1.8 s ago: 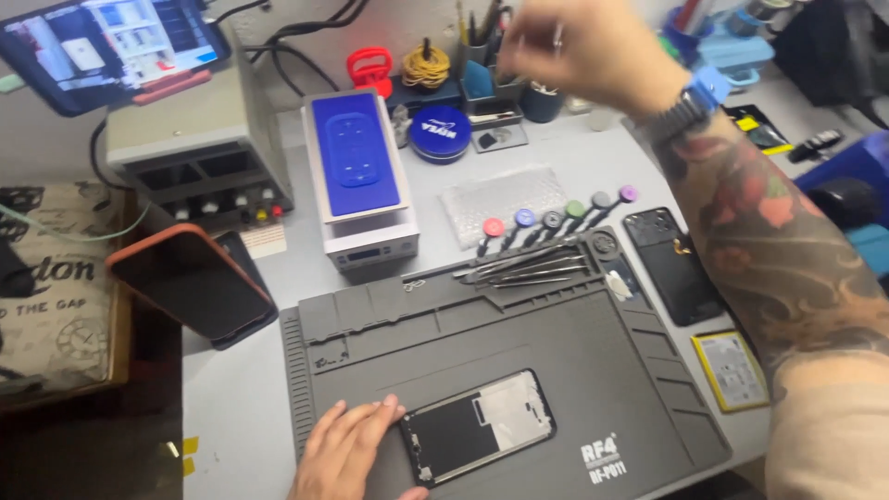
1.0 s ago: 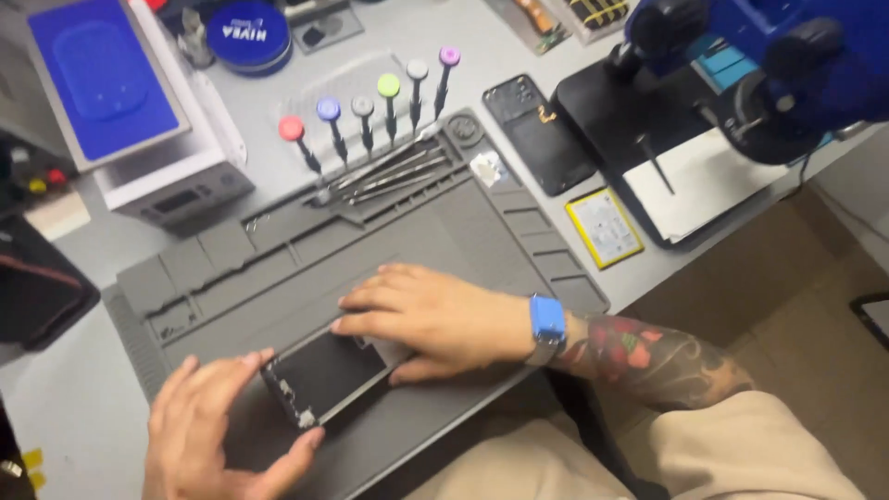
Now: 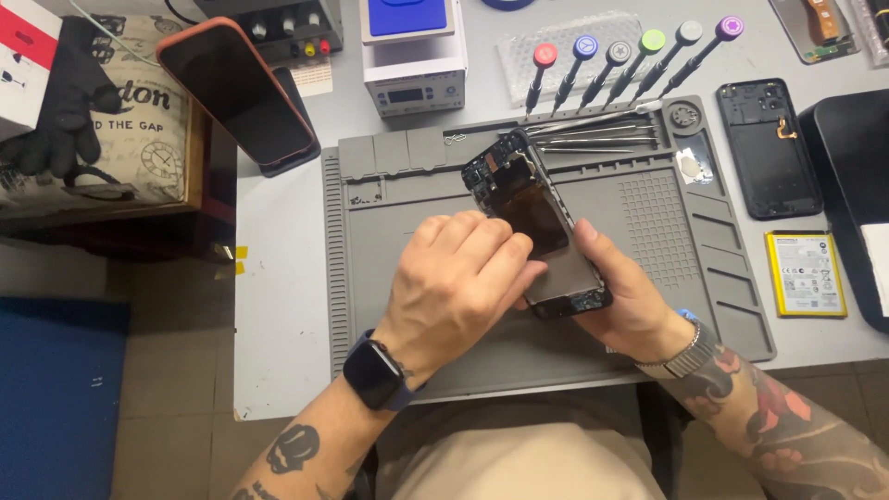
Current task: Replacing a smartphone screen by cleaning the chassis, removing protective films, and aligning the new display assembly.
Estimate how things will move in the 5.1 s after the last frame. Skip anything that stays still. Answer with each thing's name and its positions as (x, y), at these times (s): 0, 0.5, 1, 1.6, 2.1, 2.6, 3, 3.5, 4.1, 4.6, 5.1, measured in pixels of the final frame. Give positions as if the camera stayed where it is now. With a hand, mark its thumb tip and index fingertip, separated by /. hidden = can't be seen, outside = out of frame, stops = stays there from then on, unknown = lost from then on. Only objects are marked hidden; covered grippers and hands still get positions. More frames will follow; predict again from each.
black smartphone chassis: (536, 225) (530, 239) (535, 240) (495, 265) (499, 278) (510, 277) stops
new display assembly with orange flex cable: hidden hidden hidden hidden hidden hidden hidden (599, 36) outside outside (596, 74)
bubble wrap sheet: (569, 58) (569, 58) (569, 58) (569, 58) (569, 58) (569, 58) (567, 59) outside outside (598, 26) (592, 33)
left hand: (546, 260)/(521, 248) (516, 253)/(508, 264) (488, 246)/(489, 249) (426, 222)/(424, 222) (376, 267)/(390, 268) (323, 312)/(312, 302) (326, 247)/(314, 237) (565, 28)/(562, 24) (577, 37)/outside outside outside/(619, 78)
right hand: (578, 221)/(527, 252) (571, 232)/(525, 279) (586, 228)/(519, 246) (547, 307)/(513, 261) (519, 318)/(502, 272) outside (606, 90)/(561, 8) outside outside (638, 46)/outside (654, 77)/(632, 86)

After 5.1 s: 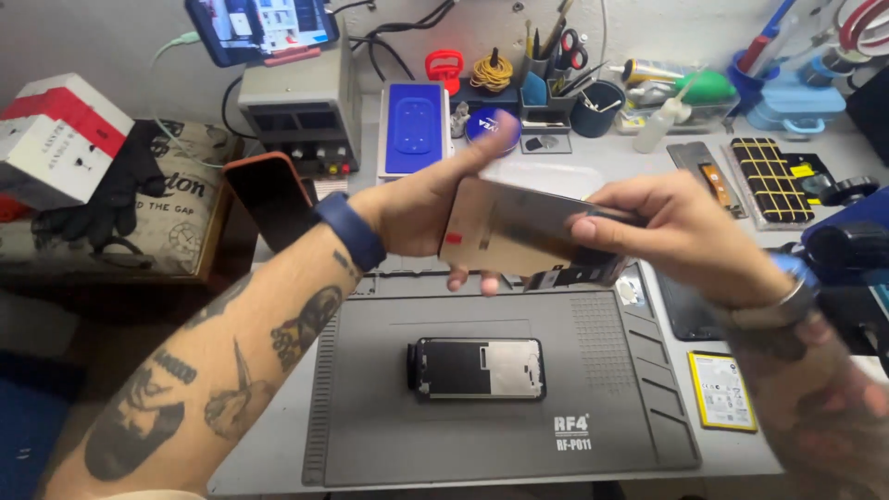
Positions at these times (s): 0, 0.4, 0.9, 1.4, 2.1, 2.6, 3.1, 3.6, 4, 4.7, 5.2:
black smartphone chassis: (479, 368) (479, 368) (479, 368) (479, 368) (479, 368) (479, 368) (479, 372) (485, 356) (468, 345) (467, 339) (467, 348)
new display assembly with orange flex cable: (539, 233) (484, 267) (459, 271) (453, 275) (489, 280) (501, 277) (547, 342) (564, 359) (618, 360) (546, 321) (558, 345)
left hand: (500, 147)/(554, 237) (491, 294)/(483, 297) (456, 283)/(455, 292) (447, 285)/(448, 291) (468, 312)/(439, 257) (447, 351)/(427, 297) (425, 405)/(426, 339) (469, 397)/(467, 305) (431, 374)/(431, 288) (429, 366)/(427, 283) (432, 379)/(436, 291)
right hand: (578, 238)/(566, 239) (518, 287)/(508, 282) (480, 328)/(476, 304) (474, 336)/(468, 305) (525, 301)/(482, 284) (533, 333)/(499, 290) (574, 397)/(572, 330) (591, 416)/(593, 351) (626, 422)/(640, 349) (552, 392)/(579, 325) (563, 406)/(585, 335)

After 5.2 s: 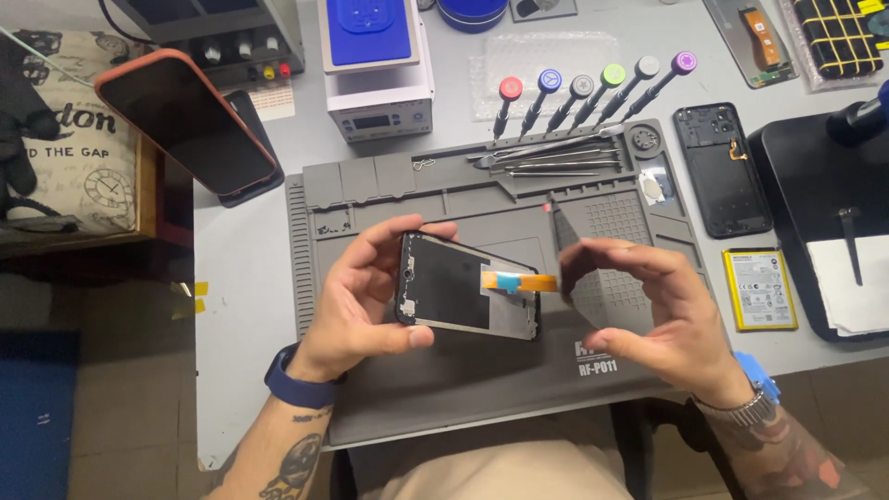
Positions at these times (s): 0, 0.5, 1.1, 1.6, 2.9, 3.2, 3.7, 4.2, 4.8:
black smartphone chassis: (468, 286) (462, 283) (453, 280) (436, 271) (395, 263) (404, 249) (413, 242) (432, 245) (465, 242)
new display assembly with orange flex cable: (581, 271) (539, 240) (517, 251) (525, 230) (418, 261) (414, 248) (417, 232) (436, 241) hidden
left hand: (430, 336)/(420, 223) (428, 329)/(414, 221) (428, 324)/(409, 217) (406, 312)/(383, 205) (395, 303)/(362, 193) (387, 286)/(375, 175) (350, 215)/(374, 168) (435, 239)/(404, 169) (433, 230)/(445, 213)
right hand: (589, 341)/(615, 255) (553, 324)/(569, 237) (533, 330)/(557, 236) (531, 321)/(549, 226) (472, 329)/(448, 256) (468, 326)/(449, 249) (510, 282)/(487, 265) (451, 288)/(424, 219) (502, 203)/(426, 231)

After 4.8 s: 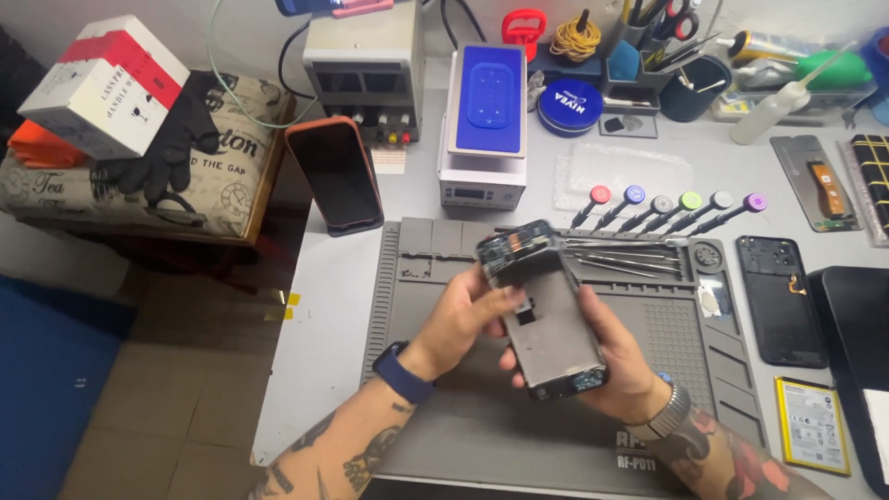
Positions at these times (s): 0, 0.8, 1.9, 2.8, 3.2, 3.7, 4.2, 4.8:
black smartphone chassis: (543, 311) (514, 265) (533, 341) (536, 342) (536, 342) (533, 337) (544, 333) (549, 333)
left hand: (522, 294)/(529, 282) (399, 247)/(473, 222) (500, 303)/(570, 357) (513, 312)/(566, 355) (519, 312)/(563, 357) (496, 323)/(559, 349) (520, 344)/(563, 297) (529, 347)/(560, 299)
right hand: (584, 285)/(508, 294) (605, 268)/(585, 253) (555, 301)/(557, 269) (561, 299)/(560, 280) (559, 296)/(561, 282) (547, 318)/(554, 259) (556, 325)/(553, 283) (562, 324)/(550, 279)

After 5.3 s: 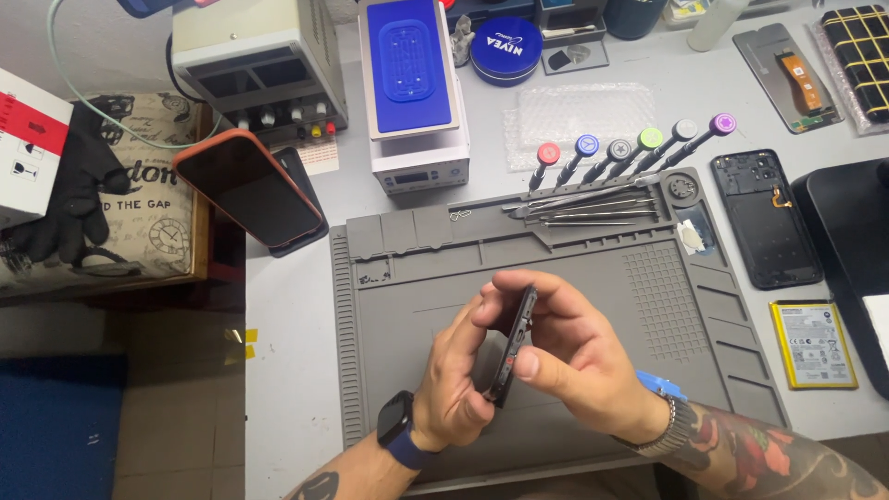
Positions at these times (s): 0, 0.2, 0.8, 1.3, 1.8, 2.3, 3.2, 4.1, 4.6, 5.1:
black smartphone chassis: (513, 344) (513, 347) (514, 347) (516, 347) (511, 346) (513, 354) (519, 353) (496, 320) (496, 315) (505, 326)
left hand: (476, 402)/(511, 296) (478, 403)/(509, 295) (483, 405)/(510, 300) (489, 408)/(513, 335) (463, 310)/(549, 343) (477, 324)/(551, 364) (481, 324)/(552, 371) (442, 283)/(552, 300) (442, 279)/(553, 296) (457, 311)/(541, 319)
right hand: (521, 359)/(501, 282) (521, 361)/(500, 284) (523, 361)/(499, 288) (522, 359)/(513, 305) (535, 310)/(525, 248) (530, 302)/(522, 275) (531, 304)/(520, 283) (531, 265)/(537, 294) (532, 259)/(529, 277) (512, 301)/(505, 271)

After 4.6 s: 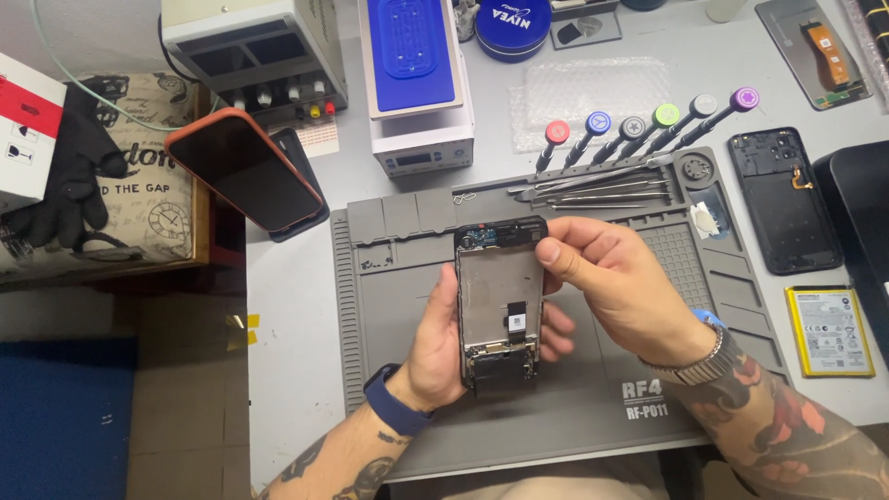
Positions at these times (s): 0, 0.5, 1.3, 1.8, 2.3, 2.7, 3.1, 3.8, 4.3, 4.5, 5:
black smartphone chassis: (500, 303) (510, 314) (519, 287) (510, 289) (489, 311) (490, 308) (490, 314) (485, 322) (518, 261) (512, 287) (464, 235)
left hand: (444, 266)/(560, 283) (460, 299)/(547, 307) (475, 283)/(469, 298) (480, 280)/(476, 244) (468, 275)/(453, 234) (464, 278)/(453, 245) (461, 287)/(452, 259) (457, 301)/(450, 285) (485, 291)/(488, 272) (482, 297)/(488, 288) (366, 256)/(409, 215)
right hand: (538, 246)/(535, 264) (517, 289)/(509, 257) (551, 248)/(543, 253) (544, 255)/(526, 245) (517, 280)/(502, 258) (512, 284)/(497, 261) (519, 296)/(500, 276) (518, 322)/(508, 296) (562, 237)/(552, 219) (578, 218)/(556, 221) (546, 241)/(537, 244)

